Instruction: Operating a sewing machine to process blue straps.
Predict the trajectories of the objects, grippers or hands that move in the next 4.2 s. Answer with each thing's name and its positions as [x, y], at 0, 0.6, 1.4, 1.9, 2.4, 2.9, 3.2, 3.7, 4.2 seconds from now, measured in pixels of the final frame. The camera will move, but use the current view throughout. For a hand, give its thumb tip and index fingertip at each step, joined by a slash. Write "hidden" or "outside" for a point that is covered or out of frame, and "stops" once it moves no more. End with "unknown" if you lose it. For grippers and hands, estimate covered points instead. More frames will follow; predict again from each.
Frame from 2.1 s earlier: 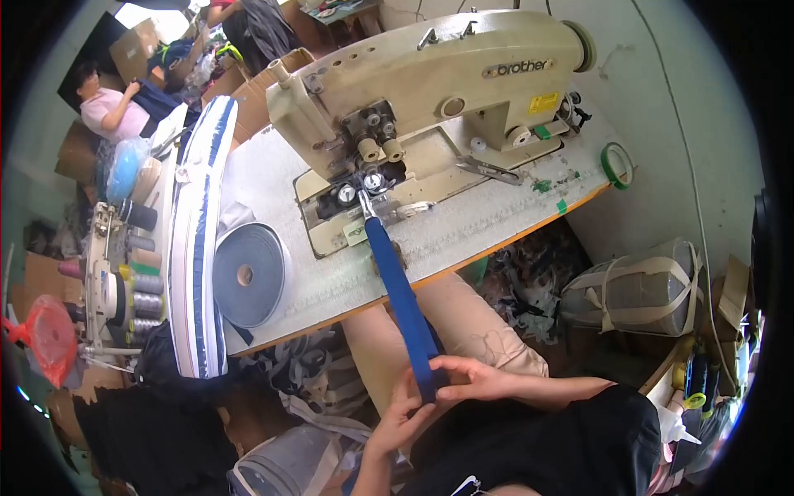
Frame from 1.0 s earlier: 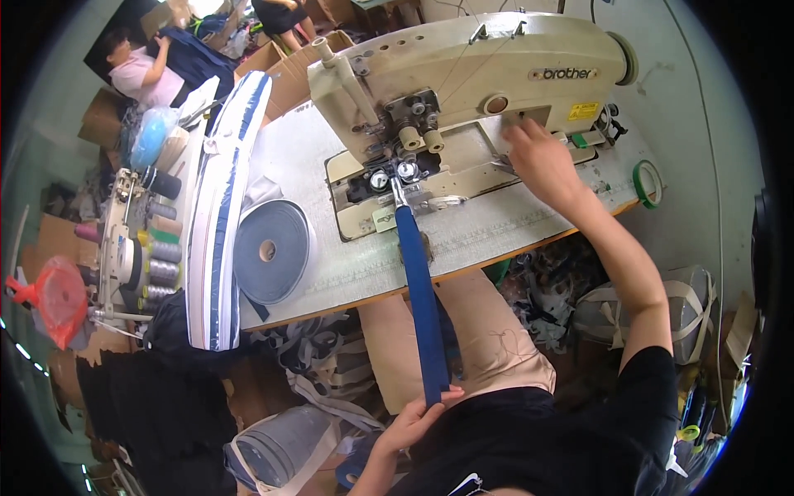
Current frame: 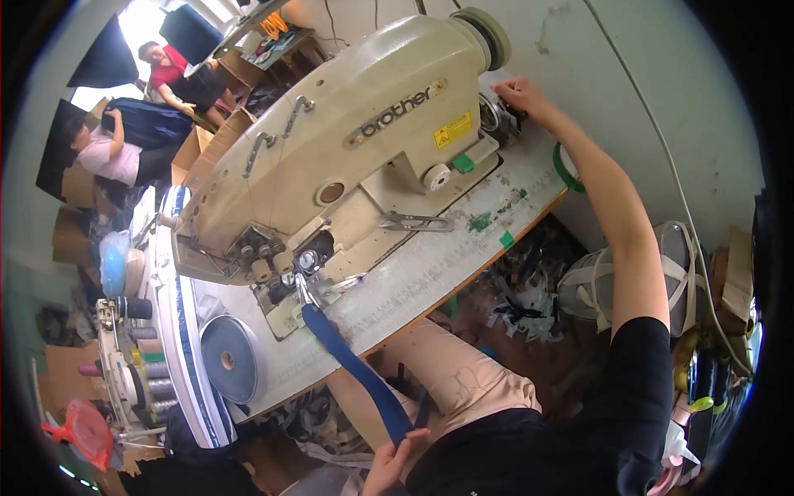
green tape roll: [567, 169] [566, 163] [507, 181] stops
left hand: [412, 439]/[427, 434] [403, 436]/[419, 433] [400, 434]/[417, 432] [398, 429]/[415, 427] [394, 431]/[411, 427] [393, 427]/[409, 425] [394, 428]/[410, 426] [397, 429]/[412, 426] [391, 432]/[405, 429]
right hand: [490, 85]/[502, 103] [557, 106]/[574, 123] [526, 60]/[515, 75] [509, 62]/[505, 81] [497, 71]/[493, 88] [530, 114]/[526, 114] [518, 85]/[513, 85] [521, 96]/[516, 95] [517, 87]/[510, 89]

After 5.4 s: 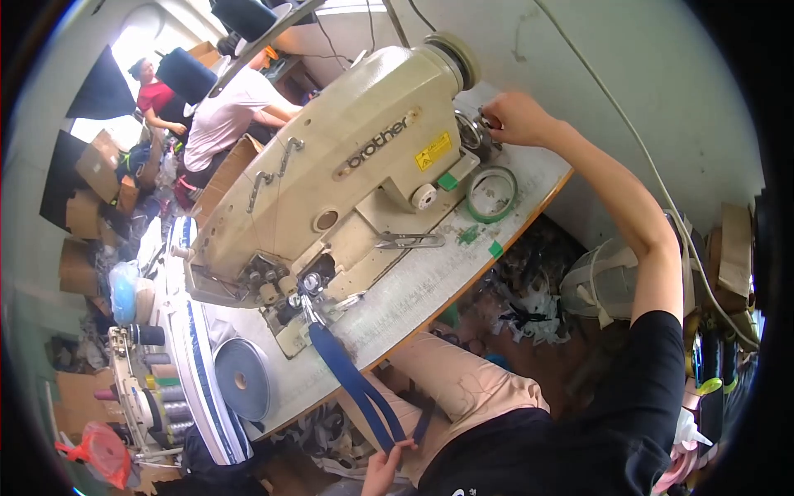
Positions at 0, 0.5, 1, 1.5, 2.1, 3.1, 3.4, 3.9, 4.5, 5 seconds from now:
long blue strap: [354, 381] [357, 385] [363, 381] [368, 376] [373, 374] [376, 379] [372, 381] [391, 384] [398, 398] [397, 388]
left hand: [399, 445]/[414, 441] [399, 444]/[413, 441] [406, 450]/[418, 443] [408, 453]/[420, 446] [408, 452]/[420, 445] [424, 461]/[438, 448] [420, 464]/[430, 451] outside outside outside
right hand: [499, 130]/[501, 126] [501, 129]/[509, 106] [444, 216]/[437, 198] [370, 229]/[359, 223] [375, 230]/[370, 225] [386, 408]/[383, 402] [383, 407]/[382, 368] [391, 444]/[389, 444] [421, 453]/[421, 462] [418, 455]/[420, 464]

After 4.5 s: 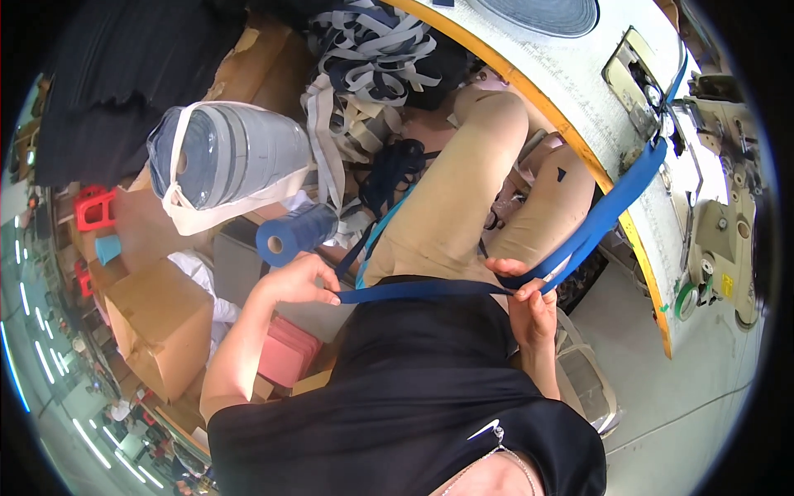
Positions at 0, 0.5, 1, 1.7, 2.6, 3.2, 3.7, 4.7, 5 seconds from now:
long blue strap: [581, 238] [581, 228] [571, 210] [559, 197] [575, 199] [592, 209] [591, 206] [595, 208] [594, 215]
left hand: [334, 302]/[334, 294] [351, 306]/[353, 297] [358, 296]/[362, 290] [362, 296]/[362, 290] [439, 292]/[441, 287] [446, 271]/[443, 280] [378, 270]/[380, 273] [481, 284]/[475, 287] [483, 286]/[478, 288]
right hand: [536, 299]/[517, 300] [539, 300]/[520, 303] [530, 294]/[511, 294] [518, 279]/[501, 259] [528, 261]/[513, 245] [543, 262]/[527, 265] [551, 262]/[534, 265] [542, 259]/[526, 263] [548, 261]/[526, 261]

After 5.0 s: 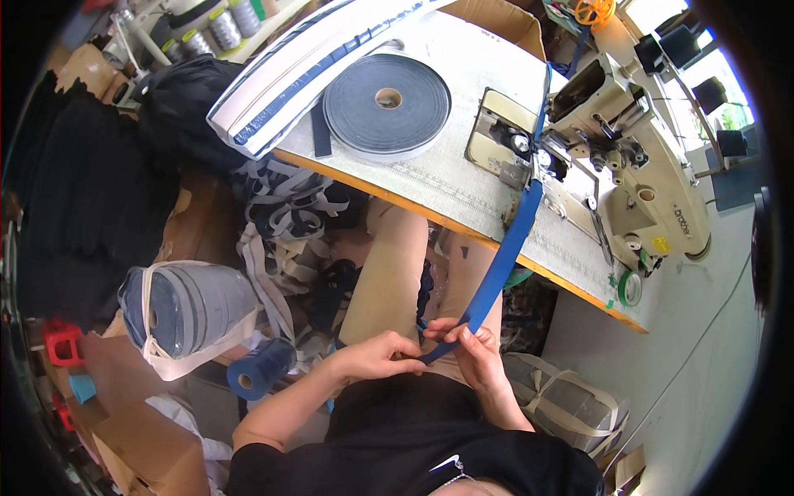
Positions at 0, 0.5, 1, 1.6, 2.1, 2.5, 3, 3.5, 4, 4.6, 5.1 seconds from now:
long blue strap: [495, 277] [496, 276] [493, 281] [480, 298] [481, 297] [485, 295] [496, 285] [496, 276] [488, 269] [485, 270] [455, 265]
wrapped roll of blue strap: [252, 377] [252, 377] [252, 377] [252, 377] [255, 369] [251, 369] [299, 241] [370, 111] [382, 93] [382, 100] [382, 100]
left hand: [422, 371]/[421, 373] [365, 371]/[366, 374] [334, 385]/[333, 386] [275, 372]/[271, 369] [271, 376]/[228, 363] [267, 377]/[225, 361] [320, 281]/[274, 218] [376, 155]/[404, 101] [394, 133]/[407, 74] [412, 213]/[417, 192] [337, 378]/[341, 382]
right hand: [466, 331]/[448, 339] [466, 343]/[451, 348] [471, 339]/[458, 342] [467, 347]/[453, 354] [468, 348]/[455, 353] [468, 349]/[455, 352] [464, 355]/[451, 359] [451, 356]/[441, 360] [436, 354]/[421, 351] [441, 350]/[423, 346] [446, 341]/[433, 341]

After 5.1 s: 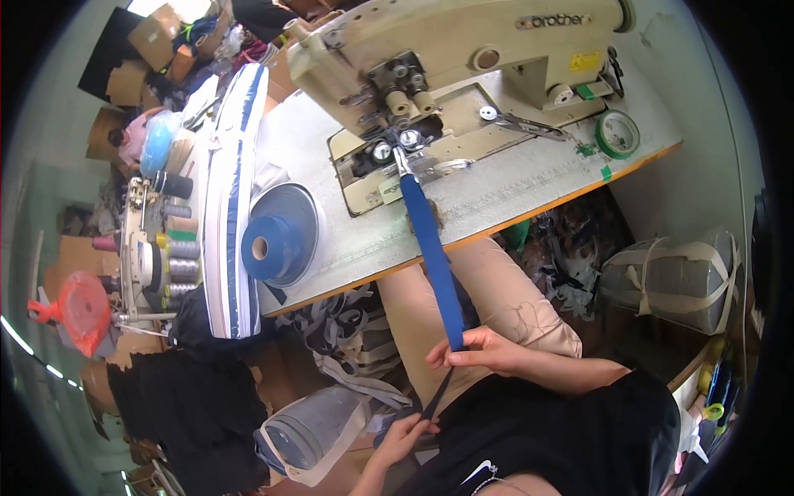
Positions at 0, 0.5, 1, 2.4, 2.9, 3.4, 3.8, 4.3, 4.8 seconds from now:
left hand: [426, 422]/[436, 421] [424, 441]/[426, 438] [442, 425]/[443, 420] [433, 441]/[437, 440] [432, 439]/[438, 438] [443, 423]/[452, 419] [449, 416]/[455, 419] [437, 425]/[445, 425] [430, 430]/[437, 428]
right hand: [451, 359]/[443, 365] [449, 378]/[438, 380] [450, 377]/[440, 381] [451, 376]/[448, 381] [451, 377]/[446, 381] [452, 374]/[441, 376] [458, 370]/[453, 372] [455, 370]/[448, 373] [452, 370]/[440, 369]

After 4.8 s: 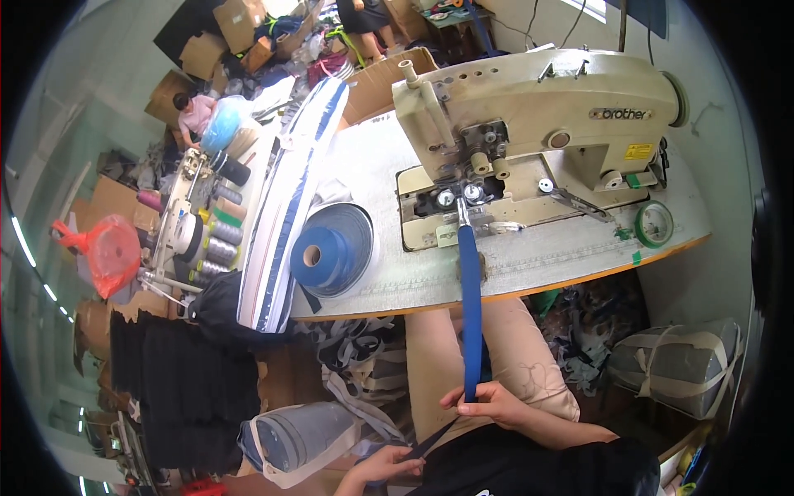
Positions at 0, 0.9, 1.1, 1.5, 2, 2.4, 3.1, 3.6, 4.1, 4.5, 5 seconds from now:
long blue strap: [473, 320] [484, 309] [487, 310] [486, 315] [489, 312] stops
right hand: [460, 409]/[449, 407] [472, 381]/[467, 385] [471, 393]/[466, 394] [465, 400]/[464, 402] [478, 388]/[476, 391] [483, 386]/[485, 392] [485, 386]/[484, 390] [483, 389]/[483, 393] stops

